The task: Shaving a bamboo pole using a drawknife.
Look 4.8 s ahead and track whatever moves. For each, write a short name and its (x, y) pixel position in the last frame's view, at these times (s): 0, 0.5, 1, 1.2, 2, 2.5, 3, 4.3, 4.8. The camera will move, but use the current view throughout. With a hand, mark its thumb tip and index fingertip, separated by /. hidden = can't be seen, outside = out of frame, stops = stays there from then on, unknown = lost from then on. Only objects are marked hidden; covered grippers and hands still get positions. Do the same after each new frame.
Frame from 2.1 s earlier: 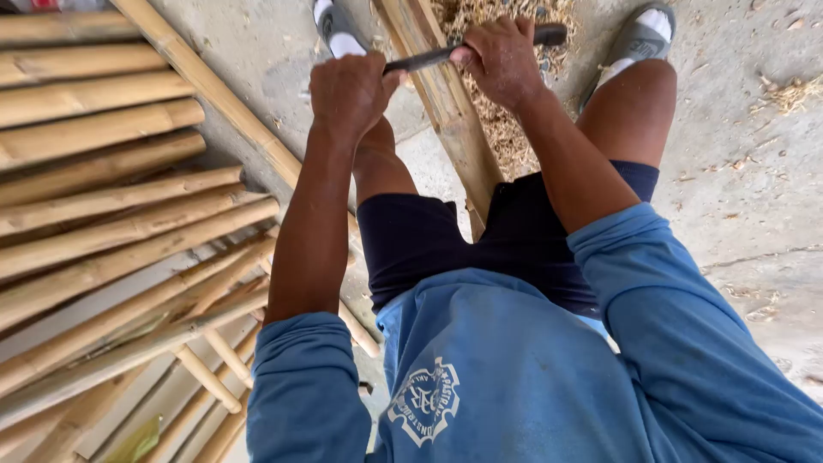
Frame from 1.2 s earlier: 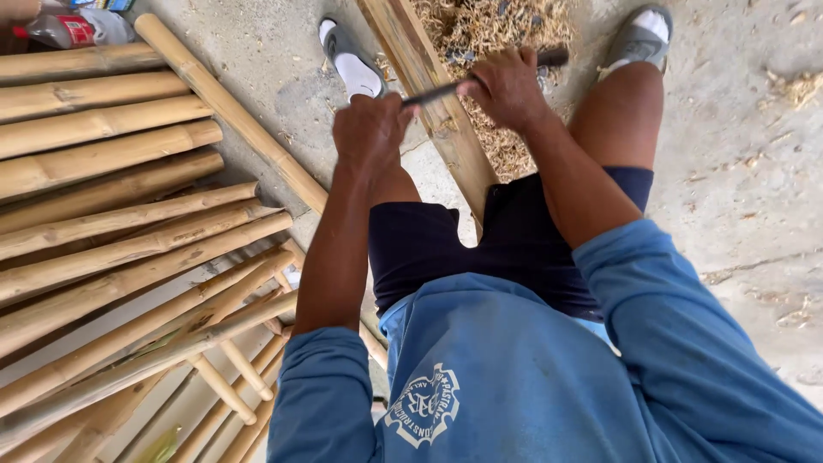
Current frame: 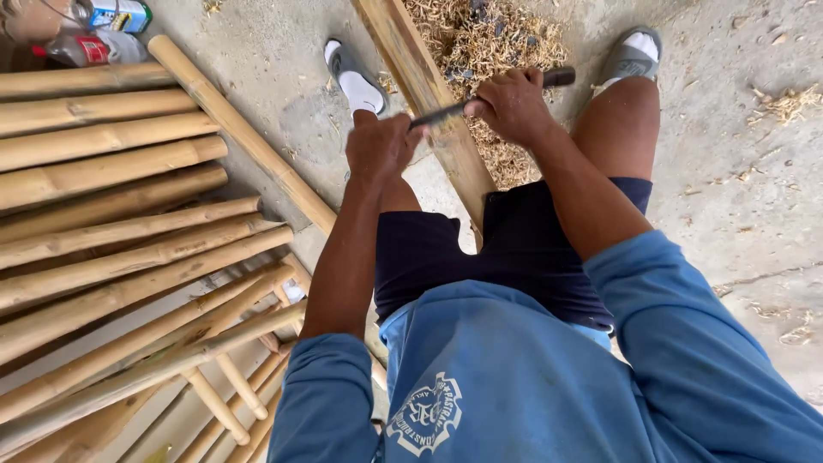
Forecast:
long machete-style knife with dark handle: (455, 111) (449, 88) (462, 118) (467, 116) (431, 113) (422, 92) (428, 108) hidden (442, 13)
left hand: (427, 131)/(402, 140) (418, 106)/(394, 121) (429, 142)/(401, 151) (420, 139)/(392, 148) (371, 77)/(350, 105) (353, 55)/(345, 68) (362, 81)/(356, 96) unknown
right hand: (465, 102)/(483, 103) (460, 90)/(481, 96) (470, 115)/(486, 116) (478, 115)/(490, 98) (487, 113)/(493, 112) (481, 98)/(488, 99) (491, 100)/(499, 100) outside outside/(522, 1)

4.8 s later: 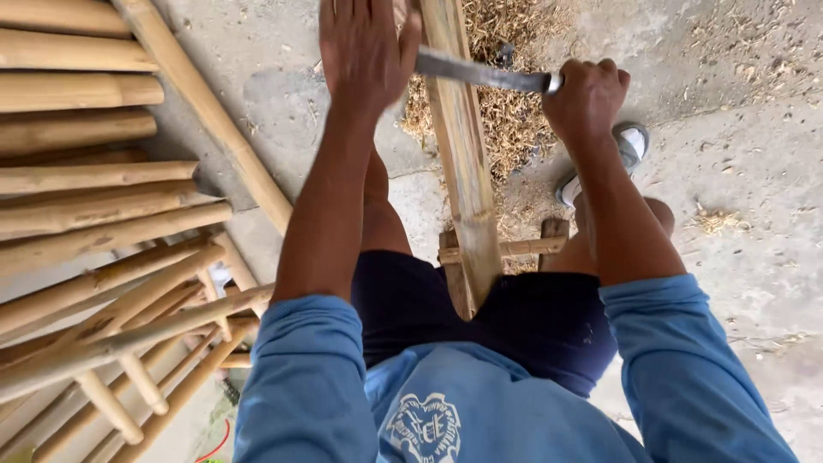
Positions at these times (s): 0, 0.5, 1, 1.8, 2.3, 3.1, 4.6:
long machete-style knife with dark handle: (478, 73) (444, 90) (416, 149) (435, 239) (457, 277) (435, 185) (445, 284)
partly shaved bamboo pole: (455, 109) (431, 105) (446, 122) (440, 243) (431, 237) stops
right hand: (559, 78)/(564, 93) (501, 141)/(524, 127) (483, 209)/(498, 192) (488, 275)/(504, 264) (482, 295)/(523, 284) (461, 205)/(509, 178) (449, 307)/(497, 281)

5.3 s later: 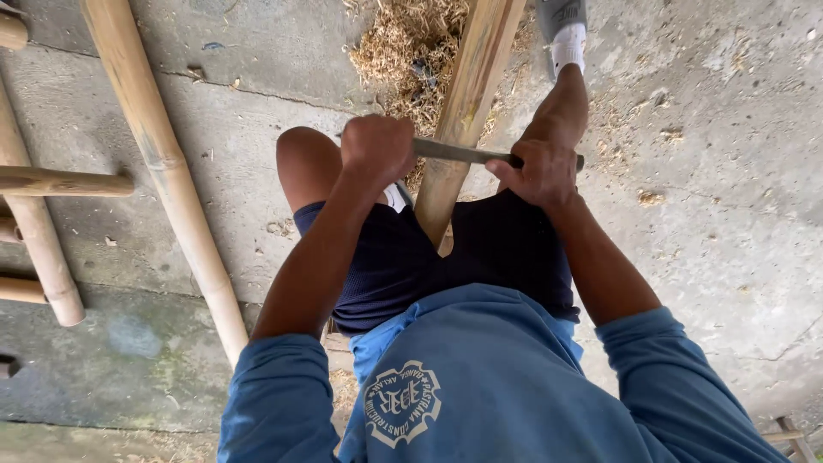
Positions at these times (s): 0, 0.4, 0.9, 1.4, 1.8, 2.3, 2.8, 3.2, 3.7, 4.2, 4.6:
long machete-style knife with dark handle: (463, 154) (462, 152) (458, 167) (484, 92) (480, 115) (492, 92) (489, 96) (491, 93) (481, 103) stops
left hand: (403, 141)/(390, 143) (401, 137)/(389, 144) (398, 149)/(388, 153) (421, 89)/(413, 72) (454, 129)/(426, 118) (469, 107)/(446, 95) (464, 111)/(441, 92) (472, 106)/(445, 93) (455, 112)/(427, 101) (451, 115)/(423, 110) (460, 119)/(436, 110)
right hand: (498, 156)/(524, 158) (494, 158)/(524, 170) (492, 172)/(515, 181) (502, 114)/(528, 106) (507, 128)/(527, 133) (516, 104)/(531, 111) (513, 115)/(531, 122) (513, 111)/(533, 121) (508, 107)/(528, 114) (504, 124)/(523, 129) (507, 126)/(523, 131)

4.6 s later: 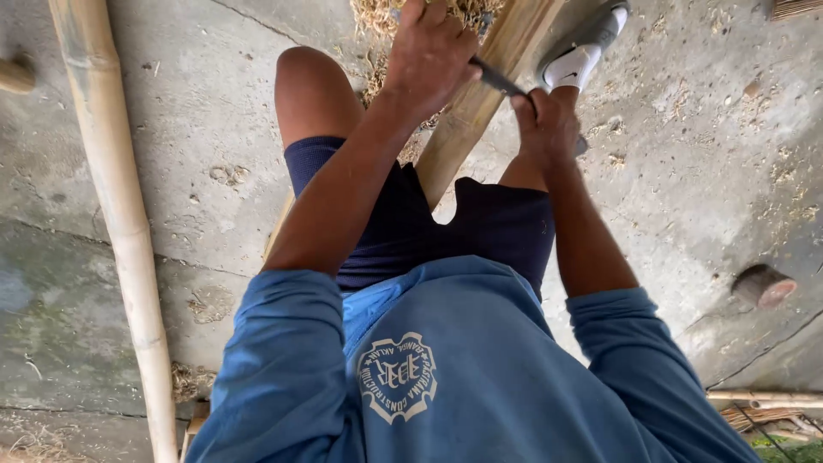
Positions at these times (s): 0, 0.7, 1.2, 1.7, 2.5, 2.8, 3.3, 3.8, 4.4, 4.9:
long machete-style knife with dark handle: (499, 81) (472, 134) (477, 129) (481, 113) (505, 17) (485, 129) (486, 116) (497, 109) (507, 114) (511, 113)
left hand: (480, 83)/(458, 68) (453, 131)/(442, 108) (434, 99)/(433, 92) (441, 78)/(425, 77) unknown
right hand: (513, 107)/(524, 118) (489, 150)/(503, 164) (500, 132)/(508, 137) (503, 104)/(516, 130) (539, 37)/(550, 50) (505, 127)/(516, 149) (512, 114)/(516, 138) (497, 123)/(514, 128) (503, 125)/(518, 145) (502, 121)/(528, 139)

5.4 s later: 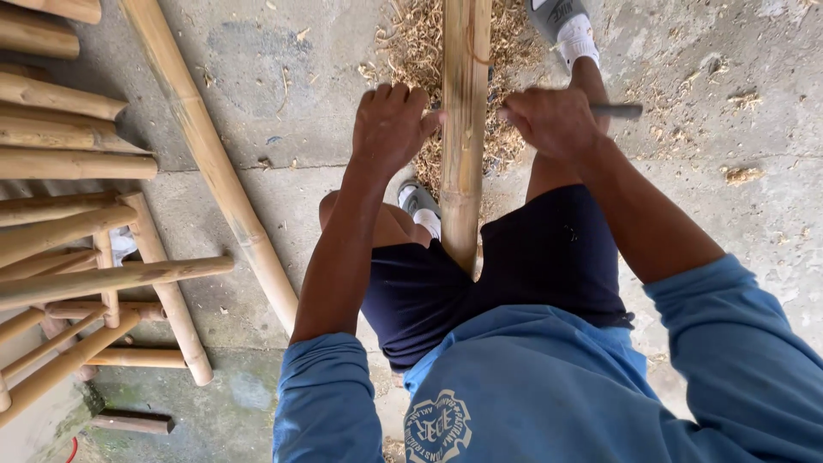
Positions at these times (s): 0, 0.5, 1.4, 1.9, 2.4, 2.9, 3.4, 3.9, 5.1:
long machete-style knife with dark handle: (496, 113) (490, 73) (495, 84) (486, 177) (489, 39) (489, 103) (486, 192) (494, 34) (495, 176)
left hand: (448, 122)/(417, 108) (446, 65)/(411, 69) (451, 94)/(425, 102) (448, 186)/(422, 195) (457, 39)/(423, 35) (451, 113)/(418, 127) (448, 205)/(423, 213) (456, 40)/(424, 52) (464, 190)/(438, 195)
right hand: (499, 113)/(519, 115) (489, 72)/(517, 74) (500, 95)/(535, 95) (485, 176)/(517, 176) (501, 51)/(517, 42) (488, 115)/(524, 113) (483, 198)/(513, 194) (495, 33)/(524, 43) (498, 178)/(525, 176)

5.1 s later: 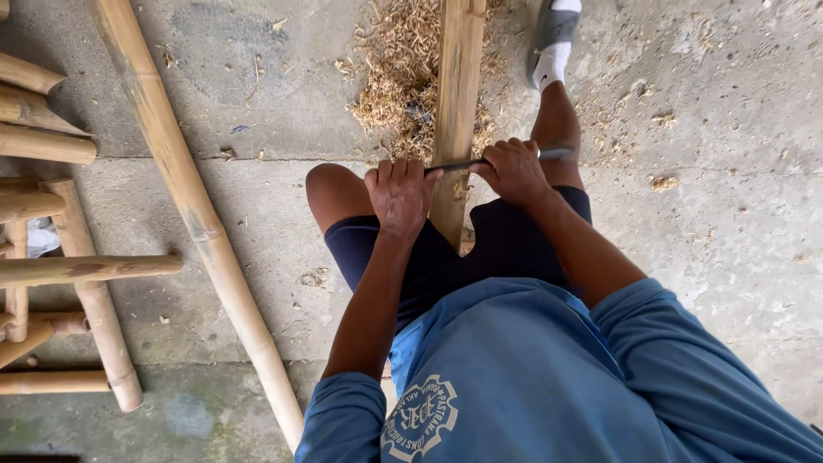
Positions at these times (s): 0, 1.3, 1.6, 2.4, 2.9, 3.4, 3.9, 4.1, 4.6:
long machete-style knife with dark handle: (468, 163) (461, 72) (470, 106) (472, 68) (470, 46) (467, 102) (469, 55) (462, 56) (464, 42)
left hand: (441, 173)/(417, 177) (419, 82)/(400, 92) (434, 121)/(413, 123) (436, 79)/(413, 81) (429, 60)/(406, 66) (429, 117)/(406, 122) (432, 61)/(405, 71) (421, 63)/(397, 69) (418, 46)/(392, 53)
right hand: (470, 167)/(493, 168) (453, 76)/(483, 76) (469, 113)/(501, 114) (473, 75)/(494, 77) (466, 53)/(491, 52) (475, 108)/(489, 115) (472, 60)/(495, 68) (454, 59)/(482, 65) (456, 44)/(485, 50)

